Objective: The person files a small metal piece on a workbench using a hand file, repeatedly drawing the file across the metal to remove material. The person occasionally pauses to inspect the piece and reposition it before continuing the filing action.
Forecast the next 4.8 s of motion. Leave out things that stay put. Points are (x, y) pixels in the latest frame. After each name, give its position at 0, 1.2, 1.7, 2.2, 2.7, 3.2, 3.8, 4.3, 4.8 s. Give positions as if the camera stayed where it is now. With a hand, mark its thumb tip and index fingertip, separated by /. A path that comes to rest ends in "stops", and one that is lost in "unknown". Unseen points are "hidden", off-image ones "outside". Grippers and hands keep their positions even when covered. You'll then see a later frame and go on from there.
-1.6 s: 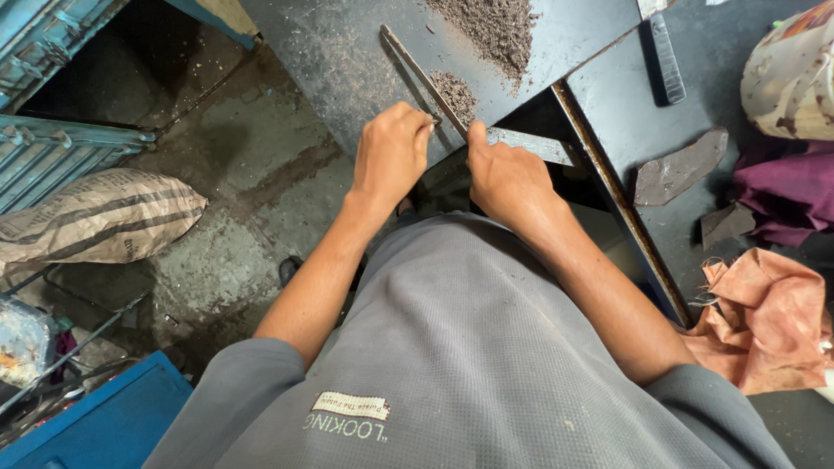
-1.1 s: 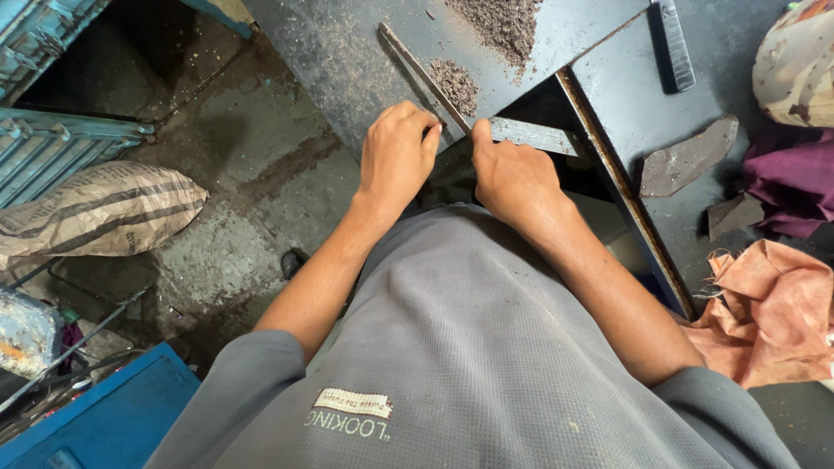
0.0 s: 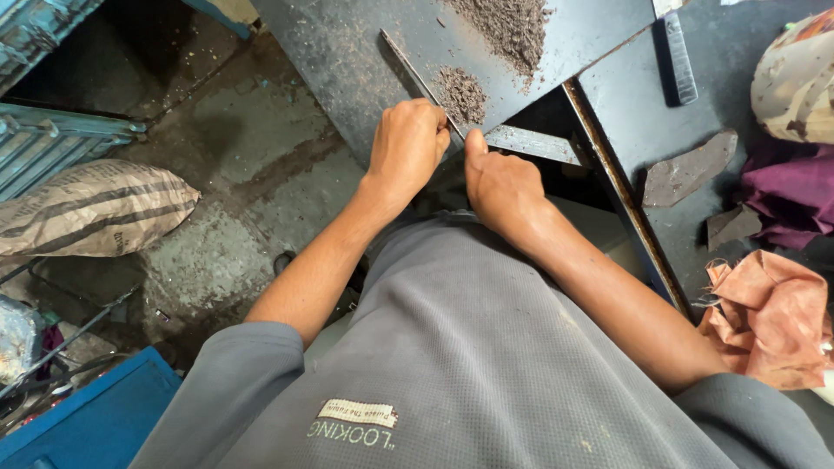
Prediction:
long serrated knife: (430, 95) (445, 83) (454, 89) (450, 87) (452, 91) (448, 83) stops
left hand: (443, 129)/(438, 128) (457, 112)/(451, 109) (462, 116)/(457, 114) (459, 120)/(456, 116) (456, 119)/(453, 119) (461, 113)/(458, 114) (456, 117)/(451, 118) (460, 110)/(457, 107) (465, 109)/(459, 110)
right hand: (483, 167)/(485, 155) (499, 170)/(499, 139) (511, 170)/(508, 145) (498, 164)/(501, 149) (498, 168)/(500, 149) (493, 161)/(496, 144) stops

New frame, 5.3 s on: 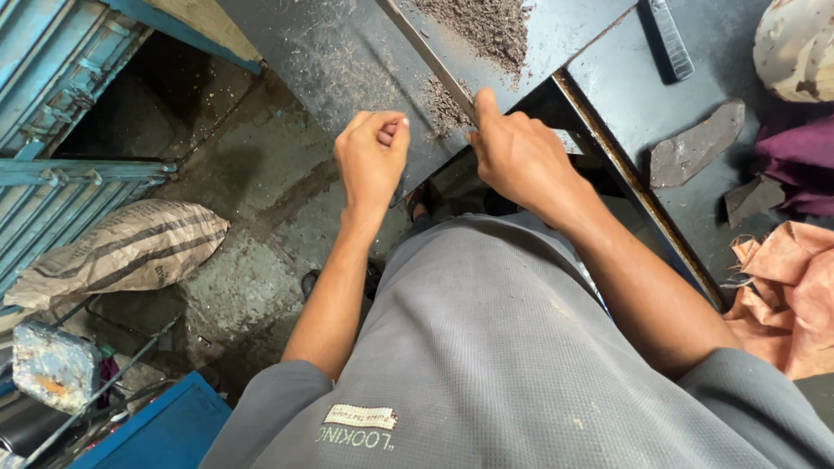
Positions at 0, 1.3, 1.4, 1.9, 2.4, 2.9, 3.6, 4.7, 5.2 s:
long serrated knife: (437, 68) (435, 147) (442, 126) (453, 59) (453, 96) (462, 15) outside (505, 11) (430, 65)
left hand: (402, 122)/(400, 116) (328, 126)/(330, 138) (339, 125)/(339, 139) (339, 122)/(339, 138) (338, 119)/(340, 137) (340, 116)/(340, 133) (390, 63)/(395, 32) outside (421, 121)/(416, 115)
right hand: (476, 139)/(493, 126) (495, 173)/(490, 158) (500, 156)/(497, 141) (507, 88)/(508, 76) (508, 124)/(505, 112) (521, 50)/(521, 37) (538, 67)/(549, 56) (537, 92)/(543, 86) (478, 116)/(488, 104)

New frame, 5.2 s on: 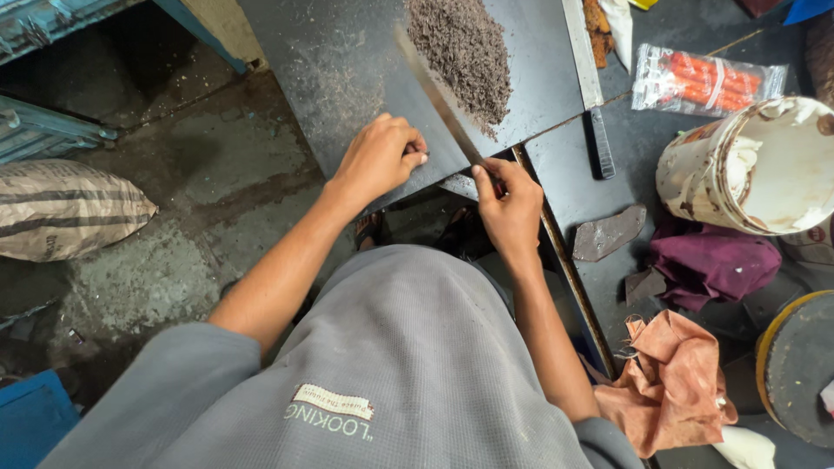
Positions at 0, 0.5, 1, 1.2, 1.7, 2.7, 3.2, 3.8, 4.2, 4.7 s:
long serrated knife: (448, 115) (440, 134) (421, 133) (416, 137) (412, 137) (405, 129) (404, 147) (441, 122) (485, 101) (479, 118)
left hand: (422, 158)/(419, 151) (410, 156)/(407, 137) (414, 155)/(410, 147) (414, 156)/(411, 150) (415, 161)/(412, 156) (412, 161)/(407, 159) (333, 132)/(326, 118) (330, 133)/(329, 124) (428, 104)/(435, 85) (412, 69)/(410, 27)
right hand: (476, 167)/(485, 161) (464, 180)/(476, 160) (447, 187)/(461, 174) (455, 206)/(458, 190) (452, 203)/(454, 192) (446, 202)/(448, 185) (434, 206)/(454, 197) (467, 172)/(486, 172) (486, 162)/(508, 170) (476, 181)/(495, 193)

